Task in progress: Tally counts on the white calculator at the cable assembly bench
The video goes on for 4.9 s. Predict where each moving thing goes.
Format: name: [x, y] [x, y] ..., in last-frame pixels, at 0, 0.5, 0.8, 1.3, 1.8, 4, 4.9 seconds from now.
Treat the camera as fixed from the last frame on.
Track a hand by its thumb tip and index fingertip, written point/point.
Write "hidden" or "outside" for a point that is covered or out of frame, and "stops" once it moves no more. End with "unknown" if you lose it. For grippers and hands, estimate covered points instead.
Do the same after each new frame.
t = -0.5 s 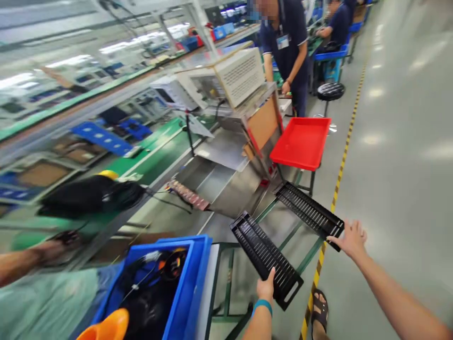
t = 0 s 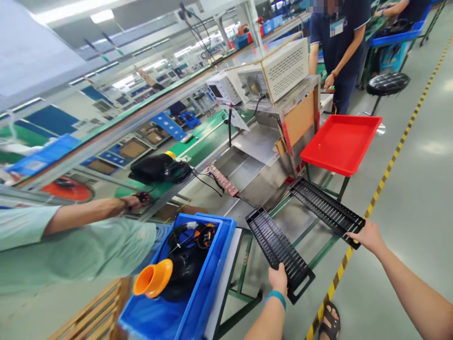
black slotted plastic rack: [279, 253] [280, 266] [282, 266] [284, 264] [265, 255] [273, 182] [278, 179]
black slotted plastic rack: [332, 218] [325, 213] [322, 210] [317, 232] [274, 248] [276, 183] [280, 178]
left hand: [279, 264]/[278, 266] [280, 279]/[279, 279] [281, 280]/[280, 280] [281, 268]/[279, 276] [256, 267]/[268, 266] [267, 193]/[263, 189] [273, 189]/[268, 186]

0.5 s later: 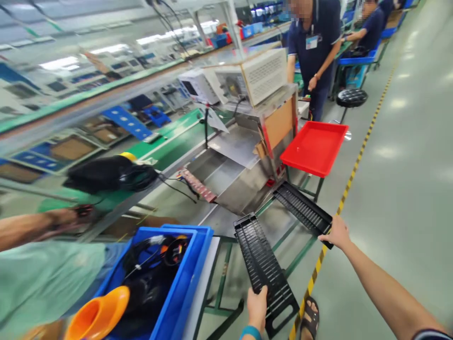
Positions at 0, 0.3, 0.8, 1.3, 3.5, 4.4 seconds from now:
black slotted plastic rack: [264, 272] [266, 272] [267, 269] [249, 263] [257, 186] [262, 183]
black slotted plastic rack: [307, 214] [304, 212] [300, 234] [257, 254] [260, 186] [263, 181]
left hand: [264, 286]/[262, 286] [265, 287]/[264, 287] [264, 275]/[263, 283] [238, 277]/[251, 274] [250, 198]/[246, 193] [256, 193]/[251, 190]

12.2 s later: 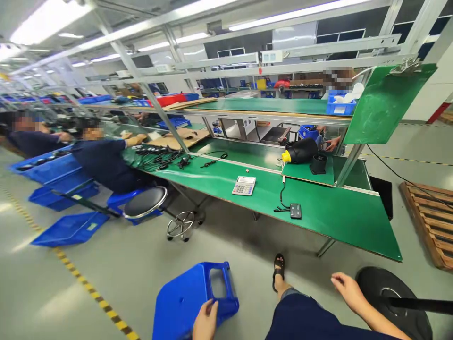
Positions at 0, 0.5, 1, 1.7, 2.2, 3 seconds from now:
black cable with small black box: [286, 206] [278, 199] [276, 188] [280, 201] [267, 211] [260, 193]
left hand: [221, 299]/[217, 303] [261, 195]/[262, 199] [281, 179]/[279, 179] [283, 188]/[281, 188] [272, 218]/[271, 218] [249, 203]/[254, 200]
right hand: [323, 264]/[323, 267] [277, 187]/[281, 187] [275, 193]/[275, 193] [282, 220]/[281, 220] [297, 219]/[294, 223] [275, 192]/[270, 193]

